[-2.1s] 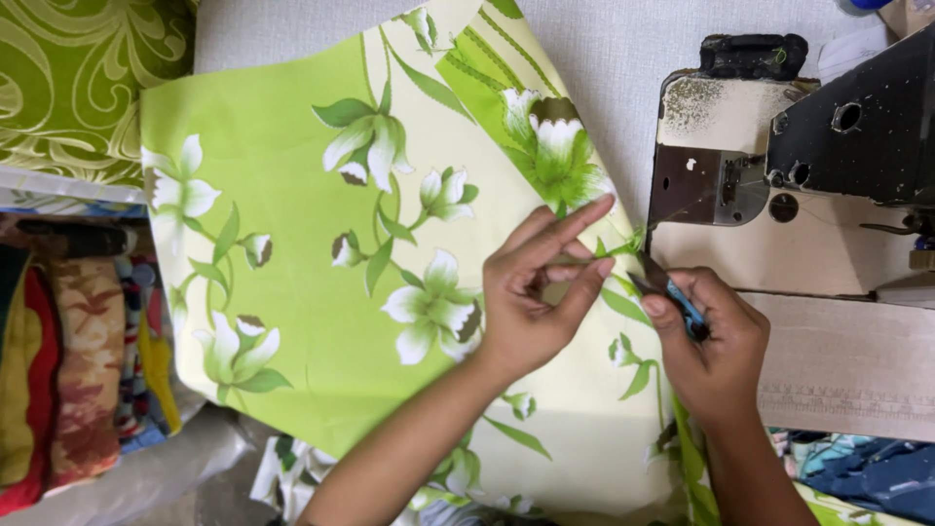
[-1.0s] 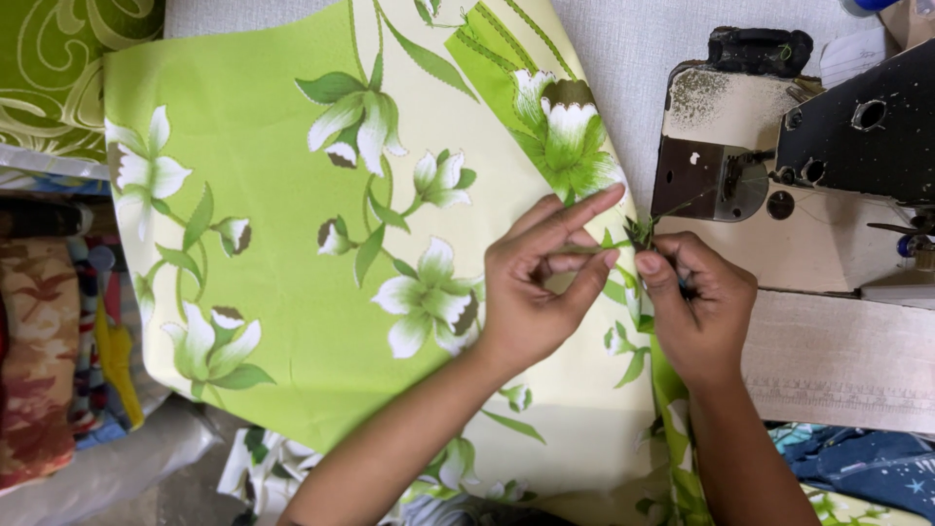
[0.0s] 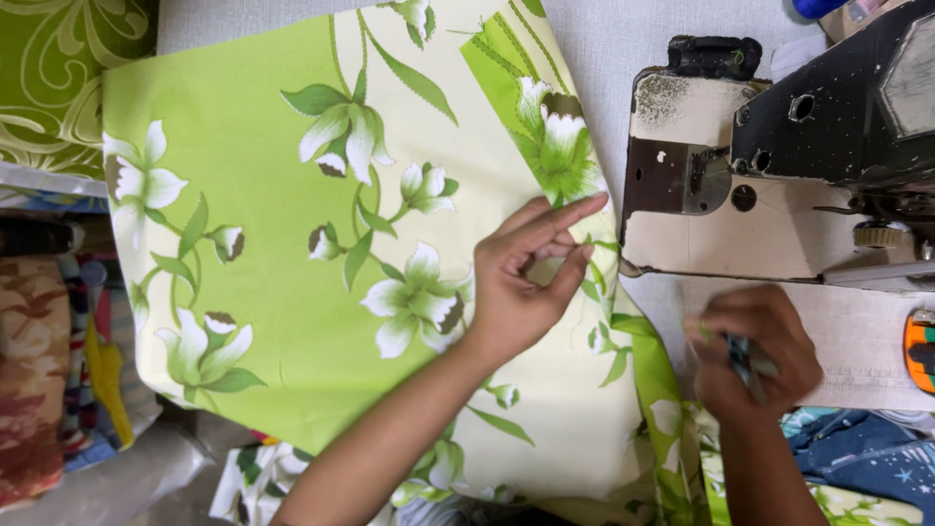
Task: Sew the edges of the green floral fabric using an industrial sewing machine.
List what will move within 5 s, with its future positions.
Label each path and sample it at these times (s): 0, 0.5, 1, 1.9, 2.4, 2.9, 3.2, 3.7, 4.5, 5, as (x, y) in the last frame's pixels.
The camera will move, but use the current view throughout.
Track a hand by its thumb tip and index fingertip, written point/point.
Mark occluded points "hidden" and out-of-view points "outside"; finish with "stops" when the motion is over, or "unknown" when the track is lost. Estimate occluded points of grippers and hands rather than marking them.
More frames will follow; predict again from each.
green and cream floral fabric: (383, 251) (390, 264) (401, 274) (391, 272) (395, 269) (477, 340) (576, 321) (573, 304) (541, 291) (528, 293)
blue-handled thread snips: (742, 361) (753, 484) (629, 320) (633, 285) (679, 324) (895, 331) stops
left hand: (590, 246)/(594, 197) (563, 225)/(548, 186) (559, 245)/(544, 203) (586, 255)/(581, 205) (562, 257)/(558, 214) (532, 304)/(560, 294) (688, 291)/(726, 268) (718, 353)/(736, 280) (713, 359)/(724, 305) (721, 359)/(736, 315)
right hand: (696, 320)/(702, 320) outside/(718, 469) (652, 334)/(617, 354) (625, 287)/(611, 301) (650, 318)/(641, 323) (734, 228)/(760, 207) (753, 245)/(778, 203) (755, 277)/(711, 247) (761, 294)/(755, 255) (755, 296)/(757, 320)

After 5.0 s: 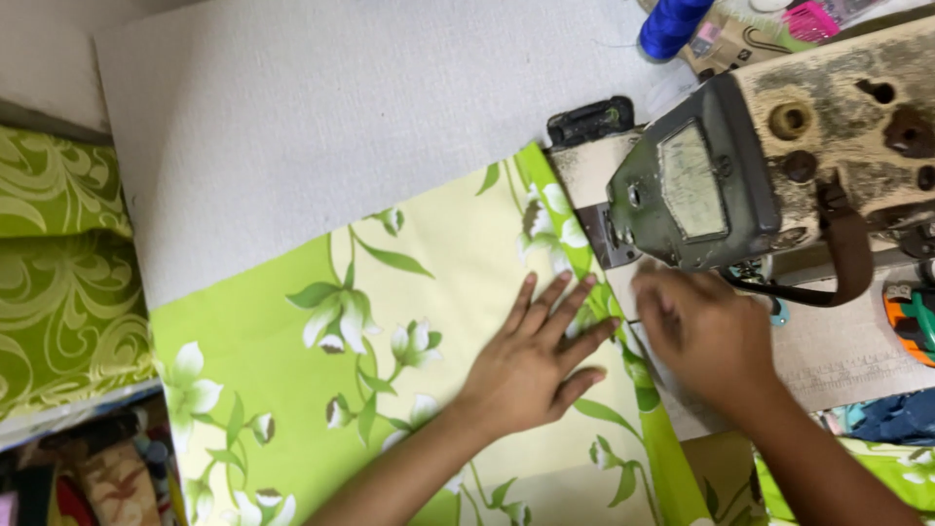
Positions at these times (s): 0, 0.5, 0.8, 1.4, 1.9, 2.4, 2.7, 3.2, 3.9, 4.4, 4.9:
green and cream floral fabric: (409, 358) (410, 345) (411, 323) (402, 292) (406, 288) (391, 285) (387, 287) (391, 285) (407, 304) (401, 272) (401, 259)
left hand: (600, 367)/(610, 319) (553, 273)/(582, 209) (574, 245)/(594, 202) (576, 231)/(580, 198) (576, 226)/(583, 182) (564, 205)/(570, 174) (563, 199)/(573, 161) (565, 201)/(577, 160) (413, 294)/(387, 237) (249, 181)/(195, 132) (253, 249)/(254, 204)
right hand: (643, 289)/(659, 309) (622, 333)/(601, 292) (632, 325)/(609, 281) (616, 341)/(603, 288) (616, 343)/(603, 291) (609, 316)/(583, 264) (604, 305)/(582, 259) (607, 305)/(586, 261) (682, 391)/(651, 340) (650, 481)/(648, 462) (650, 487)/(680, 503)

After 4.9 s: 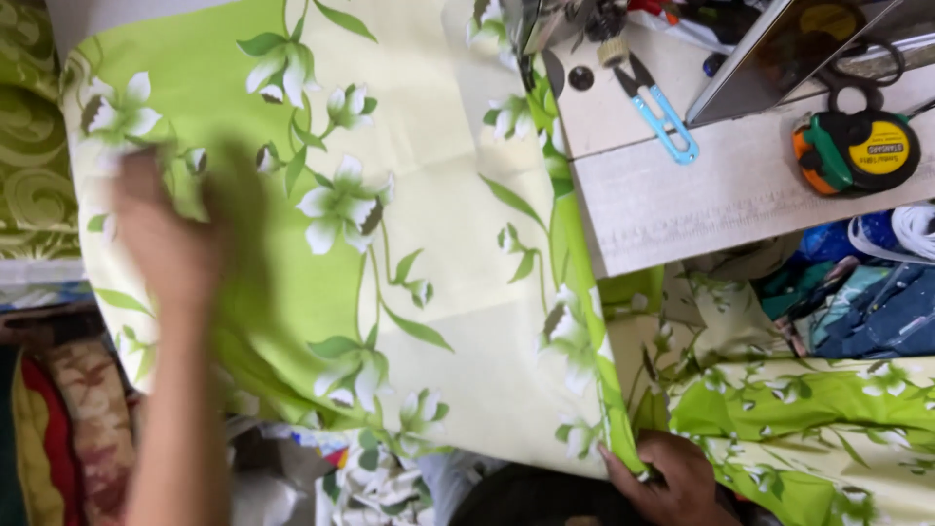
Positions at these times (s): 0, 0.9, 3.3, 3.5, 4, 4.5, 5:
green and cream floral fabric: (358, 219) (333, 250) (348, 279) (351, 270) (356, 250) (406, 229) (435, 243)
left hand: (194, 203)/(192, 156) (599, 336)/(586, 315) outside outside (278, 211)/(208, 158) (235, 131)/(209, 110) (281, 85)/(274, 46)
right hand: (602, 449)/(630, 464) (559, 309)/(534, 299) (672, 393)/(630, 325) (641, 369)/(611, 309) (644, 353)/(635, 287) (645, 473)/(632, 429) (738, 521)/(744, 508)

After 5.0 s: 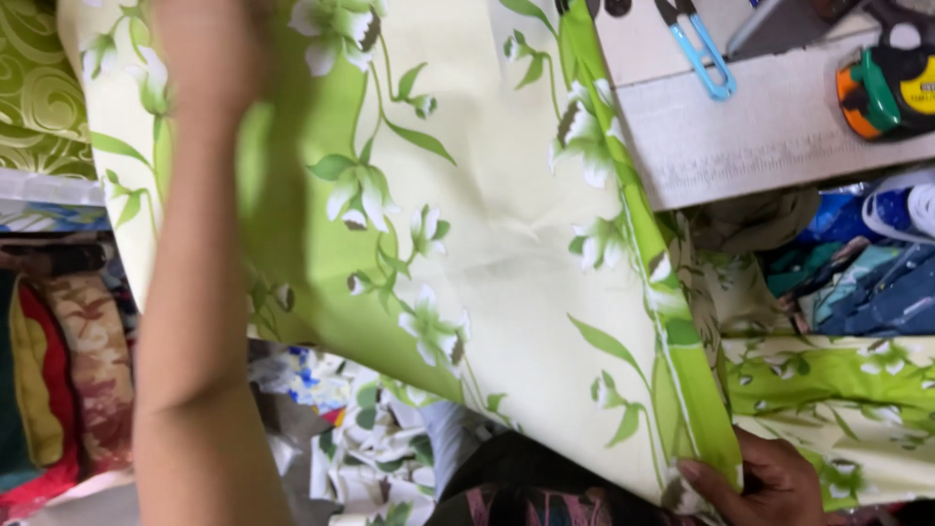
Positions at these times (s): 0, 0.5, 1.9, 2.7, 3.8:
green and cream floral fabric: (409, 190) (405, 196) (374, 170) (379, 178) (370, 140)
left hand: (263, 27)/outside (632, 131)/(622, 134) (670, 270)/(653, 269) (238, 184)/(175, 137) (193, 145)/(132, 92)
right hand: (686, 464)/(693, 453) (704, 448)/(736, 473) (664, 399)/(663, 385) (649, 341)/(631, 328) (648, 322)/(636, 296)

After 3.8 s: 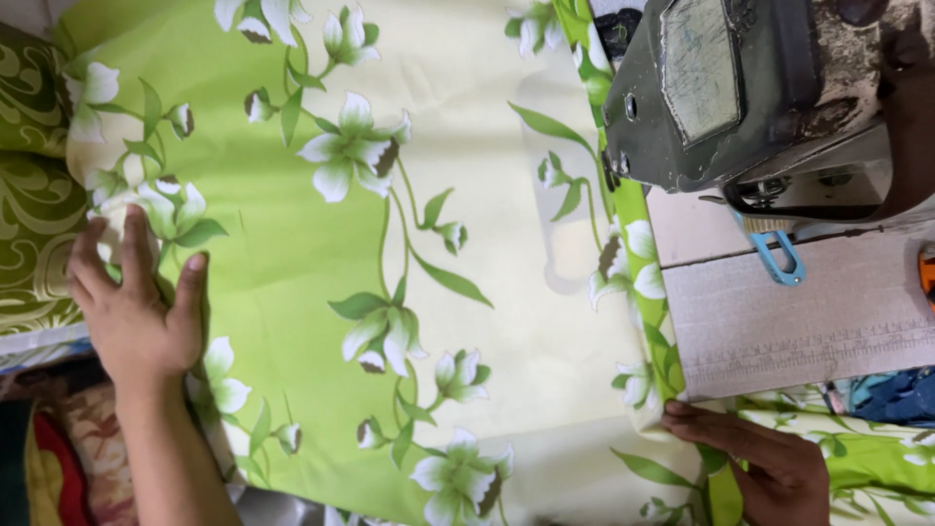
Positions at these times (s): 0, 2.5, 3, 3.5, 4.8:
green and cream floral fabric: (387, 256) (380, 298) (381, 283) (351, 316) (475, 322)
left hand: (197, 261)/(132, 208) (144, 325)/(100, 330) (142, 153)/(120, 161) (353, 223)/(316, 291) (653, 506)/(683, 512)
right hand: (693, 452)/(679, 422) (736, 360)/(799, 278) outside outside outside

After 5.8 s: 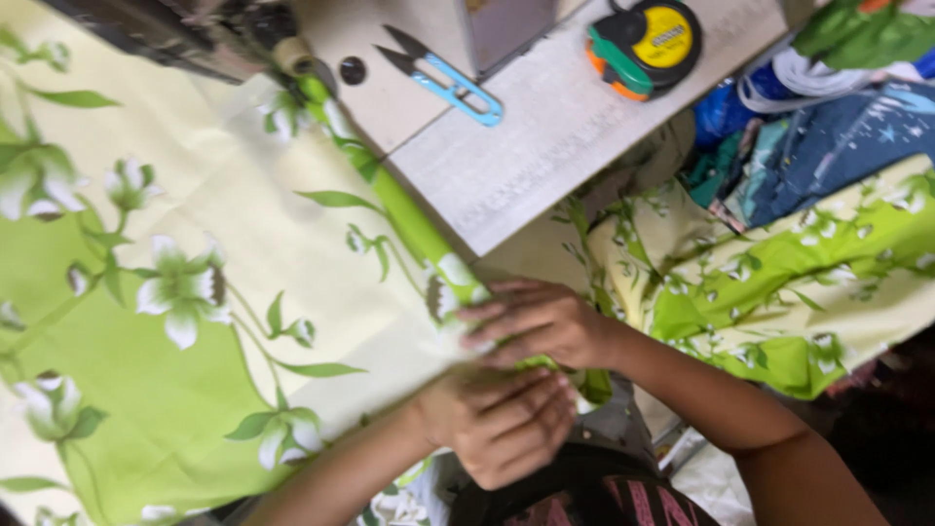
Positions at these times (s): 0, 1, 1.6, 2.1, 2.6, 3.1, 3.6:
green and cream floral fabric: (219, 285) (174, 288) (168, 288) (201, 293) (195, 292) (190, 292) (197, 304)
left hand: (570, 414)/(570, 408) (488, 303)/(492, 300) (499, 345)/(507, 336) (280, 339)/(265, 332) (133, 372)/(52, 341) (101, 336)/(30, 310) (56, 310)/(60, 317)
right hand: (492, 364)/(487, 364) (540, 416)/(521, 424) (492, 305)/(464, 298) (526, 333)/(505, 339) (519, 334)/(487, 343) (527, 306)/(478, 318) (481, 293)/(460, 293)

